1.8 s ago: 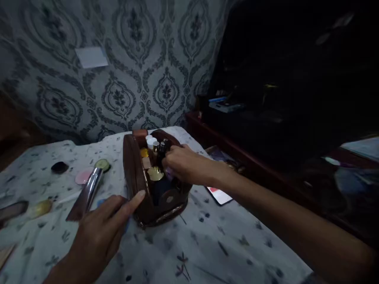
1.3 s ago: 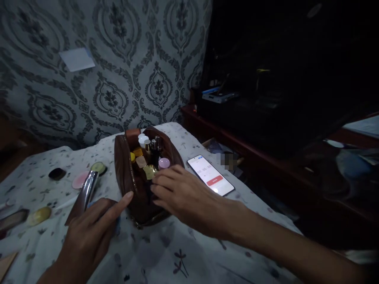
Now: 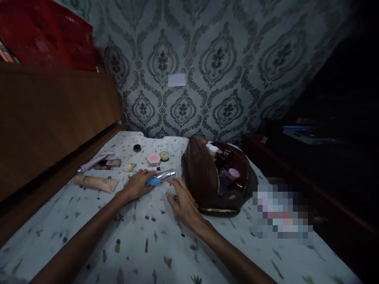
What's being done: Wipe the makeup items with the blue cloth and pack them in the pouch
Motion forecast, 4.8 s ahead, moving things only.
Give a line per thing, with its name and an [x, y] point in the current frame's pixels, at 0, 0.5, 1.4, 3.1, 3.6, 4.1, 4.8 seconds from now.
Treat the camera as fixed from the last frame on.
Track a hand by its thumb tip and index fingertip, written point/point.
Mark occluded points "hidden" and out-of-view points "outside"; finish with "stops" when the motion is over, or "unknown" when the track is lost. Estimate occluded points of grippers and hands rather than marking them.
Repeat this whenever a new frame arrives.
blue cloth: [153, 181] [150, 167] [161, 186] [158, 196] [158, 196] [158, 196] [148, 203]
white tube with black cap: [150, 169] [154, 168] [166, 181] [170, 190] hidden hidden [160, 190]
metallic tube with silver cap: [163, 177] [154, 182] [160, 179] stops
left hand: [152, 185]/[157, 174] [146, 169]/[150, 166] [159, 186]/[163, 182] unknown
right hand: [168, 194]/[165, 182] [164, 192]/[159, 183] [167, 182]/[167, 180] [165, 192]/[165, 190] [164, 192]/[164, 190] [164, 191]/[166, 189] [165, 189]/[167, 190]

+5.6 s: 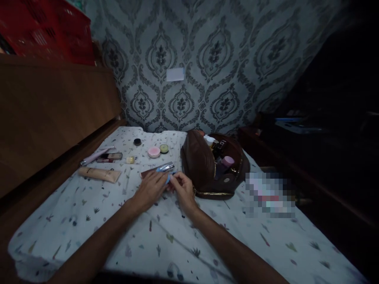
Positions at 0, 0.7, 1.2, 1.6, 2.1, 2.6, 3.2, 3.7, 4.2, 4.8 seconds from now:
blue cloth: [168, 180] [146, 191] [153, 182] [152, 188] [147, 189] [147, 193] [149, 183] [143, 189] [142, 187] hidden
white tube with black cap: [161, 178] [159, 180] [164, 177] [162, 179] [160, 178] [161, 181] [162, 175] [160, 173] [160, 174] [191, 178]
left hand: [167, 184]/[170, 176] [154, 181]/[156, 179] [154, 176]/[157, 169] [156, 183]/[160, 175] [155, 183]/[161, 174] [156, 184]/[163, 176] [154, 178]/[155, 178] [151, 173]/[148, 178] [152, 174]/[146, 169] unknown
right hand: [169, 174]/[171, 182] [165, 178]/[166, 176] [168, 174]/[173, 179] [168, 174]/[172, 179] [166, 177]/[166, 176] [167, 176]/[167, 175] [171, 172]/[174, 175] [172, 172]/[173, 167] [172, 172]/[173, 171] [206, 173]/[202, 167]

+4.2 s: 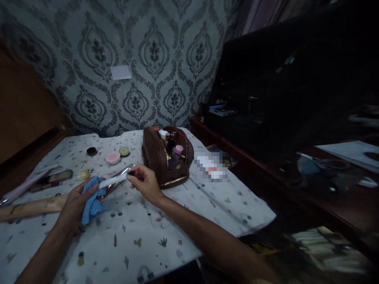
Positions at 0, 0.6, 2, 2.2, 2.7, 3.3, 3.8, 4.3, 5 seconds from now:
blue cloth: [92, 202] hidden [151, 161] [151, 161] [152, 162] hidden hidden hidden hidden
white tube with black cap: [115, 181] [138, 175] [176, 138] [176, 139] [176, 140] [174, 143] stops
right hand: [125, 175]/[128, 173] [151, 166]/[148, 162] [182, 132]/[180, 130] [182, 133]/[179, 131] [182, 133]/[179, 132] [179, 136]/[174, 136] [181, 135]/[175, 134] stops

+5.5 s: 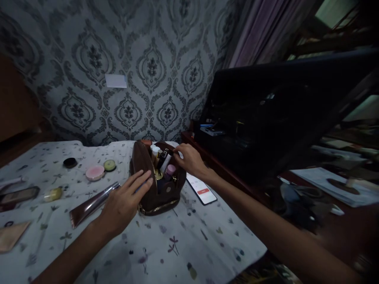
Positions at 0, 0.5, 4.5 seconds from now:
white tube with black cap: [166, 163] [165, 163] [170, 174]
left hand: [132, 192]/[152, 181] [132, 193]/[154, 180] [149, 193]/[162, 184]
right hand: [176, 155]/[173, 154] [170, 155]/[170, 151] [177, 174]/[172, 179]

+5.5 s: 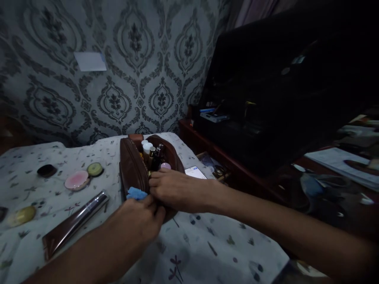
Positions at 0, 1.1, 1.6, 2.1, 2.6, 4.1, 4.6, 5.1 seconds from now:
blue cloth: [137, 194] [23, 251] [22, 256] [70, 260] [73, 261] hidden [121, 239] [112, 240]
small yellow bottle: [23, 215] hidden [27, 219] [82, 226] hidden hidden hidden hidden
brown makeup pouch: [152, 175] [149, 181] [149, 181] [149, 181] [149, 181] [151, 183] [151, 182] [150, 177]
left hand: [144, 226]/[163, 215] [24, 214]/[23, 206] [32, 216]/[44, 207] [76, 224]/[80, 219] [73, 228]/[77, 213] [119, 210]/[140, 189] [115, 211]/[139, 192] [110, 214]/[133, 194]
right hand: [158, 199]/[160, 202] [143, 185]/[140, 193] [65, 253]/[60, 227] [76, 245]/[74, 219] [74, 253]/[76, 230] unknown

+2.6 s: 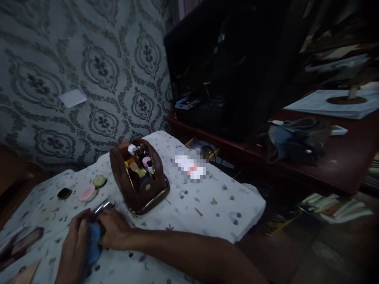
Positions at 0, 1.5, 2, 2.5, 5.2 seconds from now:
blue cloth: [93, 243] hidden [114, 214] [109, 217] hidden
left hand: [86, 219]/[90, 213] [110, 197]/[123, 180] [109, 199]/[122, 181] [106, 201]/[119, 184] unknown

